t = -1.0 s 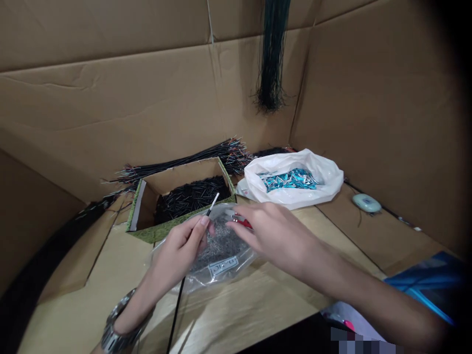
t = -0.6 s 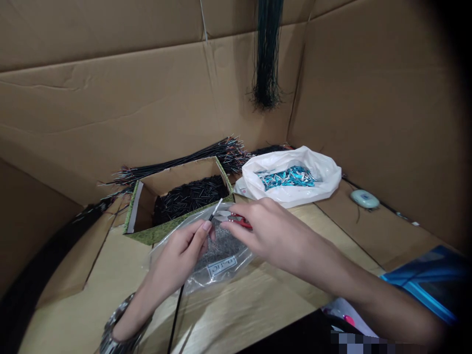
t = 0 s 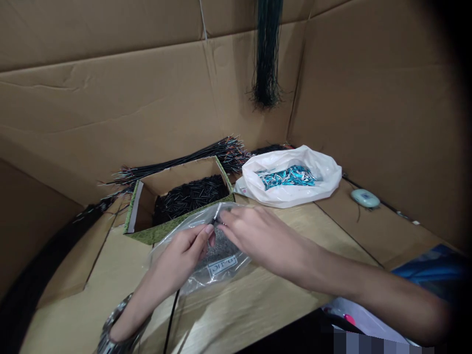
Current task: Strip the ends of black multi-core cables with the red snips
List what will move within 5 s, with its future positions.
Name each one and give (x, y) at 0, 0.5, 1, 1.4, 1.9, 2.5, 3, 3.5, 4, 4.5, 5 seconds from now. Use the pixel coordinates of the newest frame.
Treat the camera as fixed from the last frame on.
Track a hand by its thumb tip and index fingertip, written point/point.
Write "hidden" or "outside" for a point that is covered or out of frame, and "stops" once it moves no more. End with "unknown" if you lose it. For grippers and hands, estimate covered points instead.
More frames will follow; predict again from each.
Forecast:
red-handled snips: (227, 220) (233, 214) (224, 219) (235, 197) (217, 201) (229, 204) (230, 223) (231, 223) (231, 225) (222, 226) (212, 227)
black multi-core cable: (178, 293) (180, 280) (178, 287) (183, 246) (166, 240) (167, 244) (174, 248) (175, 246) (178, 243) (178, 242) (197, 232)
left hand: (216, 226)/(209, 248) (205, 215)/(204, 239) (212, 224)/(215, 241) (209, 232)/(216, 241) (183, 223)/(199, 238) (187, 230)/(194, 250) (194, 236)/(186, 265) (194, 234)/(196, 255) (193, 233)/(194, 256) (194, 231)/(189, 257) (197, 236)/(194, 255)
right hand: (229, 229)/(227, 234) (225, 217)/(233, 224) (231, 223)/(232, 231) (212, 204)/(231, 214) (192, 207)/(200, 218) (217, 216)/(201, 205) (221, 228)/(205, 217) (220, 230)/(205, 221) (217, 232)/(210, 224) (214, 228)/(206, 215) (221, 231)/(218, 231)

